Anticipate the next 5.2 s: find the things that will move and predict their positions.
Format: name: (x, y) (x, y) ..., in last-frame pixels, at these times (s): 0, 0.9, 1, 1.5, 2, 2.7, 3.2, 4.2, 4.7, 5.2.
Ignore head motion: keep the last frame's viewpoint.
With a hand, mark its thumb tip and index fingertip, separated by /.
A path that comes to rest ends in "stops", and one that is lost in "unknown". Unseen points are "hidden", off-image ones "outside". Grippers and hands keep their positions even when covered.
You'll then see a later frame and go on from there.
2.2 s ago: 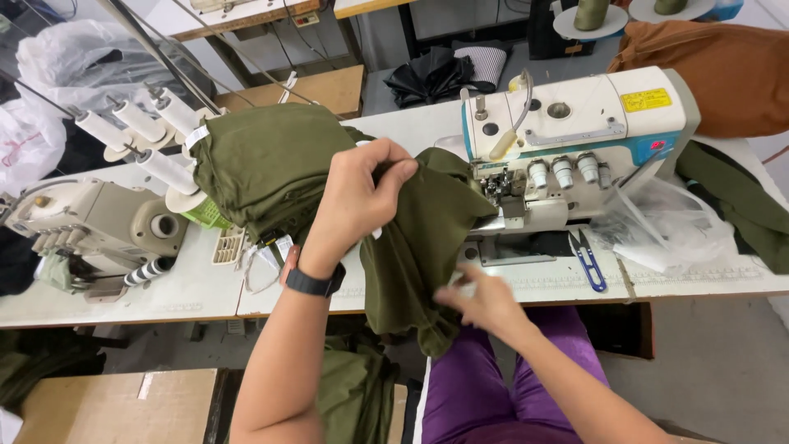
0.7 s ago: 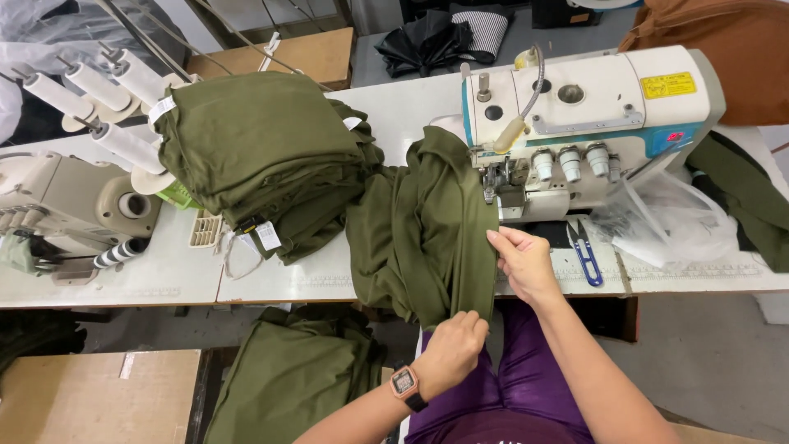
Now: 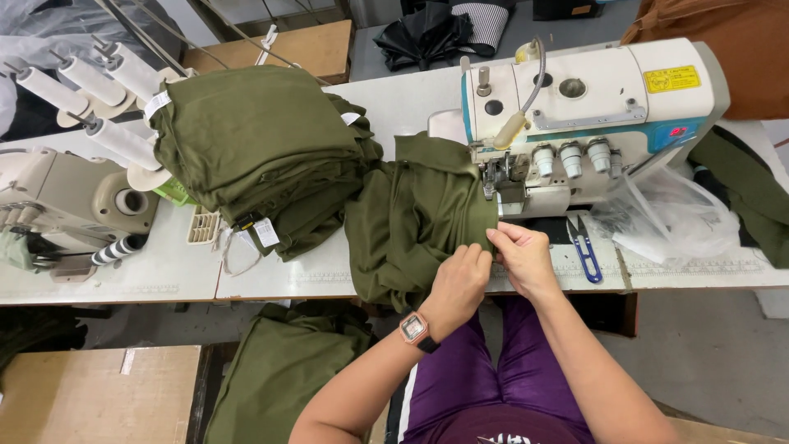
olive green shirt: (417, 224) (409, 222) (406, 221) (408, 222) (403, 217) (407, 217) (406, 218) (406, 216) (404, 216) (397, 220)
left hand: (478, 267)/(479, 273) (481, 233)/(476, 231) (484, 232)/(477, 229) (496, 227)/(495, 224) (496, 228)/(497, 222) (489, 213)/(487, 212) (495, 221)/(493, 221) (494, 212)/(492, 208) (484, 211)/(487, 203) (458, 187)/(467, 178)
right hand: (490, 233)/(488, 223) (492, 237)/(482, 222) (484, 238)/(474, 223) (471, 231)/(462, 226) (480, 247)/(471, 246) (494, 232)/(488, 219) (483, 240)/(474, 231) (502, 258)/(490, 248) (574, 257)/(583, 248) (589, 251)/(588, 249)

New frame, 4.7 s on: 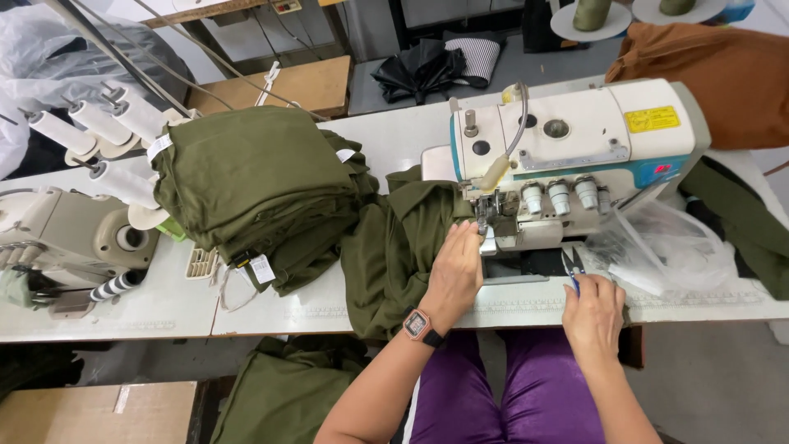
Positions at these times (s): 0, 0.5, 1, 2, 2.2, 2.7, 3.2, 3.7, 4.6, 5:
olive green shirt: (397, 250) (391, 253) (381, 258) (396, 282) (400, 282) (395, 280) (395, 277) (392, 272) (383, 274) (386, 277)
blue thread snips: (576, 276) (574, 274) (482, 241) (583, 290) stops
left hand: (476, 244)/(478, 236) (451, 220)/(458, 211) (444, 235)/(445, 228) (472, 336)/(475, 334) (484, 352)/(479, 343) (462, 328)/(452, 313) (458, 304)/(464, 292) (458, 308)/(460, 293) (440, 288)/(449, 297) (473, 348)/(472, 337)
right hand: (570, 287)/(578, 277) (584, 281)/(583, 279) (486, 250)/(489, 232) (479, 309)/(471, 305) (483, 313)/(471, 303) (480, 322)/(472, 301) (493, 303)/(489, 286) (484, 304)/(480, 292) (475, 305)/(471, 301) (474, 306)/(465, 310)

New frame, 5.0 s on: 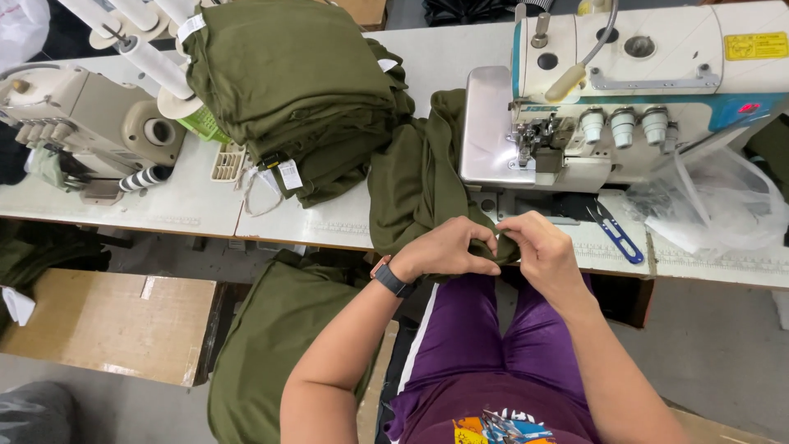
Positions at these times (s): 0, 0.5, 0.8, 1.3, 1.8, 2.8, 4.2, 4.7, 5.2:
olive green shirt: (422, 187) (420, 187) (422, 188) (418, 196) (408, 201) (422, 201) (324, 343) (400, 329) (430, 363)
left hand: (499, 267)/(499, 258) (502, 265)/(500, 256) (497, 236)/(495, 246) (488, 277)/(489, 271) (450, 243)/(453, 239) (467, 257)/(478, 237) (57, 384)/(25, 362) unknown
right hand: (507, 227)/(497, 230) (497, 222)/(491, 225) (501, 219)/(494, 220) (499, 236)/(491, 239) (469, 265)/(469, 251) (509, 252)/(507, 251) (494, 263)/(509, 258) (449, 218)/(458, 168) (595, 257)/(573, 259)

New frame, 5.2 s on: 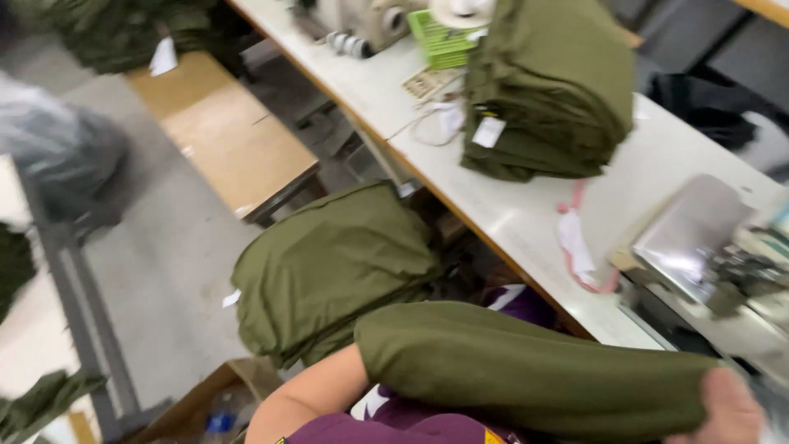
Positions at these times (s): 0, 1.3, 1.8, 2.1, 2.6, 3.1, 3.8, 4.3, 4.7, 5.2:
olive green shirt: (530, 370) (355, 264) stops
olive green shirt body with tags: (561, 62) (561, 62) (572, 38) (609, 85) (559, 231) (544, 229) (607, 265) (607, 270) (620, 311) (619, 300)
olive green sleeve pieces: hidden hidden hidden hidden hidden hidden (518, 214) (518, 214) (509, 221) (551, 169)
left hand: (230, 440)/(242, 435) (513, 150)/(516, 146) (645, 79)/(654, 76) (639, 155)/(671, 132) (565, 261)/(568, 241) (486, 248)/(468, 260) (559, 255)/(562, 234) (580, 278)/(555, 229) (540, 272)/(557, 237) (531, 175)/(536, 149)
right hand: (697, 411)/(672, 396) (648, 330)/(644, 331) (662, 339)/(656, 334) (649, 338)/(647, 334) (628, 330)/(624, 324) (575, 296)/(573, 291) (622, 298)/(632, 294) (630, 322)/(648, 296) (694, 388)/(682, 350) (694, 356)/(666, 316)

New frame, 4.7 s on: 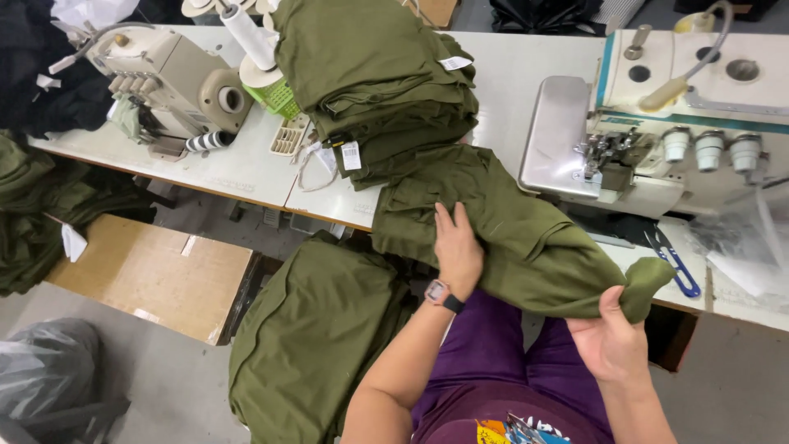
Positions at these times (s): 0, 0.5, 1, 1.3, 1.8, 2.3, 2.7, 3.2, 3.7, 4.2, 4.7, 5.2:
olive green shirt body with tags: (530, 247) (517, 245) (562, 357) (547, 353) (581, 356) (570, 355) (574, 348) (491, 230) (470, 128) (456, 175) stops
olive green sleeve pieces: (407, 220) (401, 161) (435, 167) (484, 157) (548, 319) (721, 389) (695, 400) (594, 370) (560, 343) (539, 312) (519, 300) (517, 303)
left hand: (464, 242)/(458, 205) (388, 177)/(380, 151) (422, 182)/(415, 149) (452, 194)/(456, 150) (525, 308)/(516, 278) (581, 343)/(559, 306) (565, 325)/(564, 325) (455, 147)/(460, 150) (565, 133)/(574, 128) (511, 285)/(523, 285) (471, 268)/(493, 268) (480, 262)/(508, 260)
right hand: (614, 285)/(595, 251) (591, 261)/(558, 234) (662, 378)/(677, 412) (664, 382)/(681, 381) (549, 326)/(549, 289) (722, 388)/(740, 367) (693, 402)/(691, 373) (605, 368)/(591, 347) (567, 344)/(562, 315) (529, 343)/(527, 287) (508, 343)/(503, 306) (539, 330)/(540, 317)

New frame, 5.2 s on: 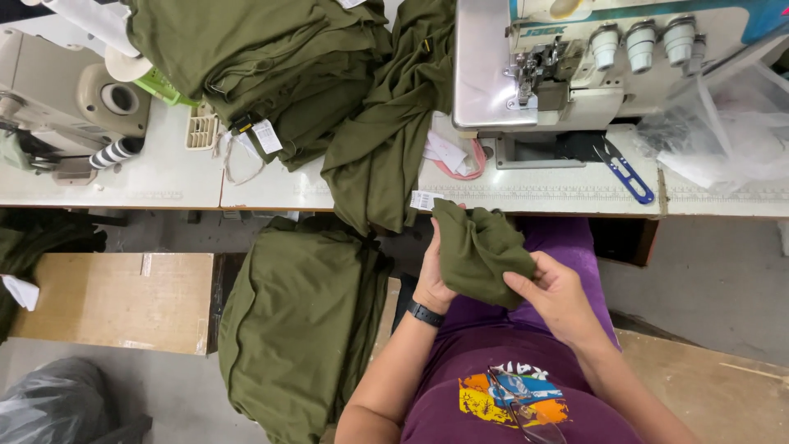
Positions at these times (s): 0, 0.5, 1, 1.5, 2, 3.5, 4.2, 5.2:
olive green sleeve pieces: (478, 253) (467, 263) (466, 257) (470, 258) (490, 262) (488, 271) (444, 262) (512, 190)
small olive green fabric strip: hidden hidden hidden (551, 242) (655, 344) (683, 384) (683, 384) hidden
small olive green fabric strip: hidden hidden hidden hidden hidden (549, 249) (562, 277) (578, 285)
left hand: (436, 216)/(466, 207) (452, 219)/(481, 226) (445, 220)/(472, 225) (447, 206)/(473, 213) (491, 205)/(513, 220) (473, 233)/(488, 237) (435, 246)/(452, 248) (429, 144)/(442, 147)
right hand: (505, 274)/(504, 260) (428, 319)/(413, 308) (495, 278)/(500, 233) (559, 245)/(558, 224) (672, 360)/(667, 333) (542, 261)/(536, 236) (584, 303)/(570, 286) (584, 179)/(589, 167)

